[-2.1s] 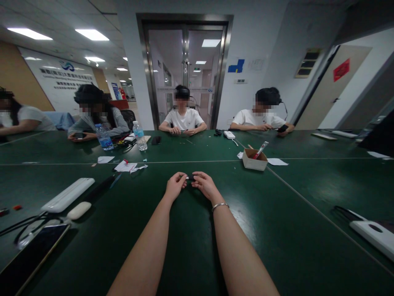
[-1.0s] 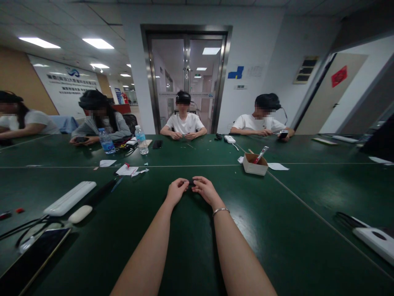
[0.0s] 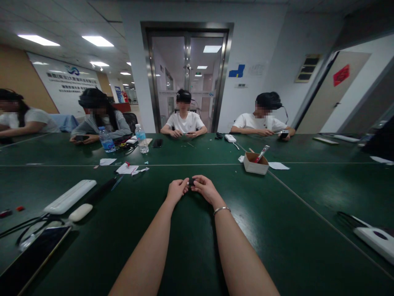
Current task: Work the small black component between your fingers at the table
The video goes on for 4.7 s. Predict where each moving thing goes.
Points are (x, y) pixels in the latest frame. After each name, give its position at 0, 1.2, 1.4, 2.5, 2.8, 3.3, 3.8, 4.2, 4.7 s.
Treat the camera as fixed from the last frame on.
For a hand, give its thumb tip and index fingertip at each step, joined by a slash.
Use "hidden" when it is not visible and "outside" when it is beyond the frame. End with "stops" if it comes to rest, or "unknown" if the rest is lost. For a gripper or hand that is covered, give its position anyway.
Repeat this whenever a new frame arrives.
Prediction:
left hand: (188, 179)/(188, 187) (188, 182)/(188, 179) (187, 182)/(187, 182) (184, 177)/(186, 185) (189, 182)/(189, 177) stops

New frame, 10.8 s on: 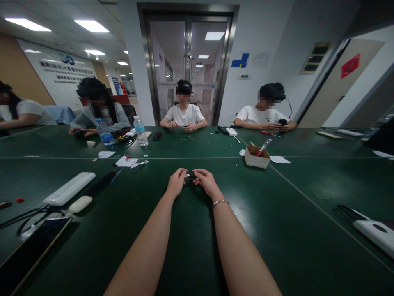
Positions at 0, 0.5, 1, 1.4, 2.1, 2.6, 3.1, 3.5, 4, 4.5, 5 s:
small silver metal connector: (187, 175) (188, 174) (188, 173) (187, 175) (188, 174) (181, 171) (186, 174) stops
left hand: (185, 172)/(188, 172) (186, 172)/(188, 172) (186, 174)/(188, 172) (185, 171)/(187, 175) (188, 174)/(188, 174) (179, 168)/(182, 173) (185, 171)/(186, 177) (185, 170)/(185, 180) stops

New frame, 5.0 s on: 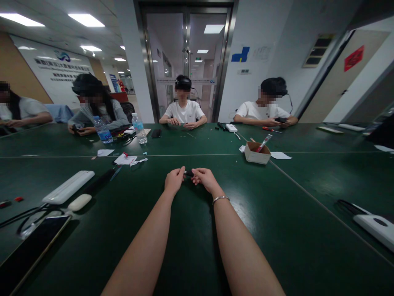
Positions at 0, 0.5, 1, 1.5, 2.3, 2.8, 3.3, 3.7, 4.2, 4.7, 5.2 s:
left hand: (184, 167)/(185, 177) (182, 166)/(182, 179) (178, 164)/(179, 175) (181, 164)/(183, 178) (184, 167)/(184, 171) (183, 165)/(182, 177) (182, 165)/(182, 176) (184, 167)/(184, 175) (187, 171)/(187, 168) (188, 170)/(186, 174) (189, 174)/(188, 170)
right hand: (191, 170)/(191, 174) (189, 175)/(189, 169) (187, 175)/(186, 167) (190, 173)/(190, 169) (191, 171)/(192, 168) (190, 175)/(190, 168) (190, 174)/(190, 168) (192, 169)/(192, 169) (194, 167)/(194, 169) stops

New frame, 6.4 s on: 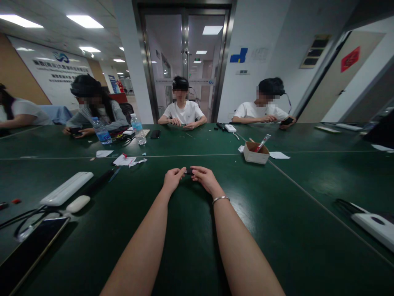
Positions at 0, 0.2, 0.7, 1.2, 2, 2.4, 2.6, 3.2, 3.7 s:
left hand: (186, 168)/(184, 176) (185, 167)/(183, 177) (183, 168)/(181, 180) (188, 172)/(187, 169) stops

